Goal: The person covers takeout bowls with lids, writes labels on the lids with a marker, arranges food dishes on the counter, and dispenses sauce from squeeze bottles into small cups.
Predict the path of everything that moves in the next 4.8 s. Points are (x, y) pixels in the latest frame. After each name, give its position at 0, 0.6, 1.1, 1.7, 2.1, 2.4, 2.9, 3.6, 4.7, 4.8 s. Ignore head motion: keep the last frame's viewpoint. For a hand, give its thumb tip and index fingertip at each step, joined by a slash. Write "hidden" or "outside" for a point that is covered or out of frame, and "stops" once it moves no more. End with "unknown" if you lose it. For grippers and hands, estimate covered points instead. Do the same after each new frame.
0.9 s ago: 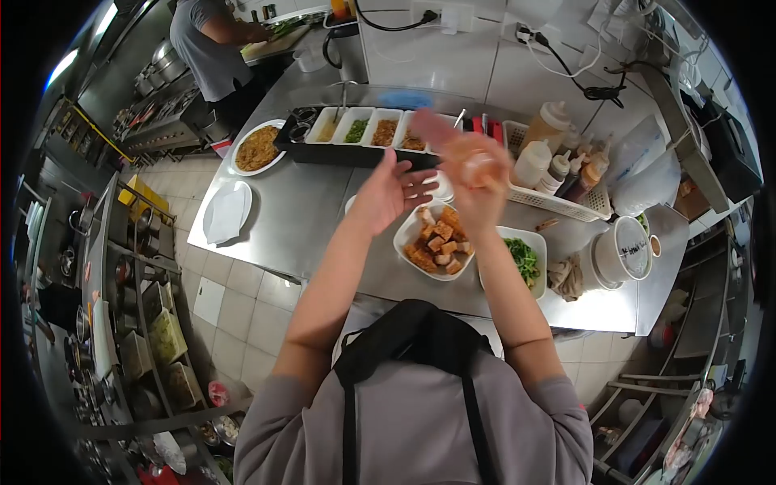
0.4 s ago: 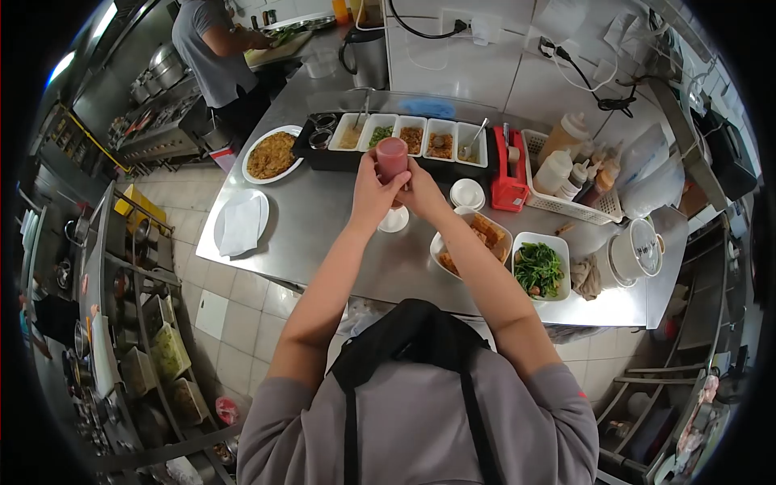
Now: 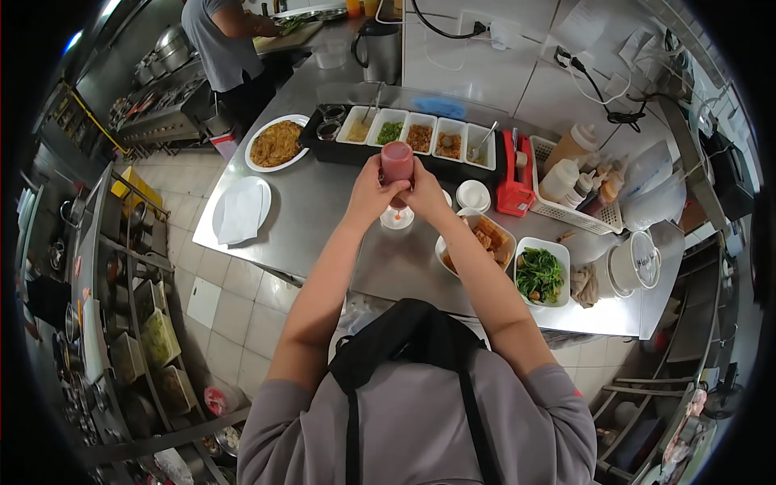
pinkish-red sauce squeeze bottle: (396, 167) (397, 163) (394, 165) (436, 158) (636, 199) (630, 206) (624, 208) (615, 210) stops
orange-brown chili sauce squeeze bottle: hidden hidden hidden hidden hidden hidden hidden (616, 183) (447, 154) (447, 155)
left hand: (407, 184)/(391, 157) (407, 176)/(390, 154) (404, 177)/(387, 156) (412, 146)/(424, 147) (502, 183)/(511, 191) (448, 202)/(461, 202) (362, 213)/(376, 210) (361, 210)/(376, 205) (455, 168)/(440, 136) (455, 173)/(441, 139)
right hand: (395, 186)/(402, 164) (397, 180)/(398, 153) (396, 180)/(396, 153) (451, 192)/(478, 145) (619, 190)/(640, 193) (619, 196)/(634, 197) (605, 167)/(612, 166) (616, 154)/(622, 156) (437, 172)/(449, 142) (438, 172)/(449, 144)

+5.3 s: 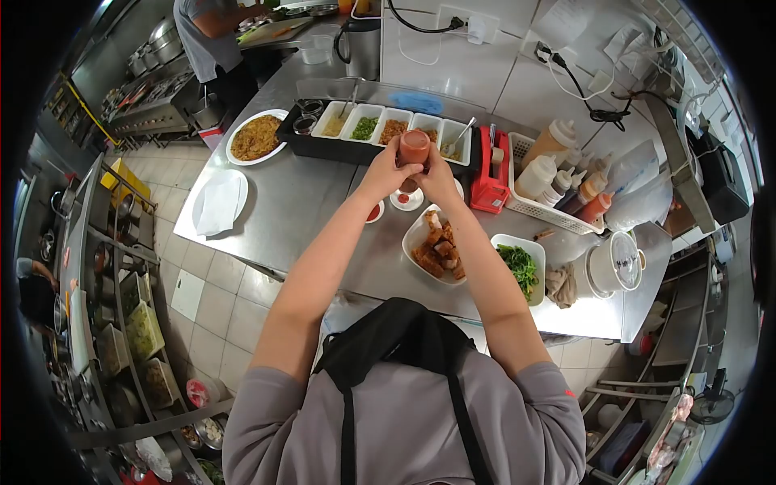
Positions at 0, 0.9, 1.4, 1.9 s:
orange-brown chili sauce squeeze bottle: (413, 153) (413, 152) (392, 136) (614, 160)
left hand: (421, 168)/(408, 136) (420, 162)/(409, 134) (370, 128)/(389, 129) (428, 154)/(452, 169)
right hand: (406, 169)/(417, 142) (409, 164)/(417, 139) (437, 168)/(468, 127) (616, 158)/(630, 161)

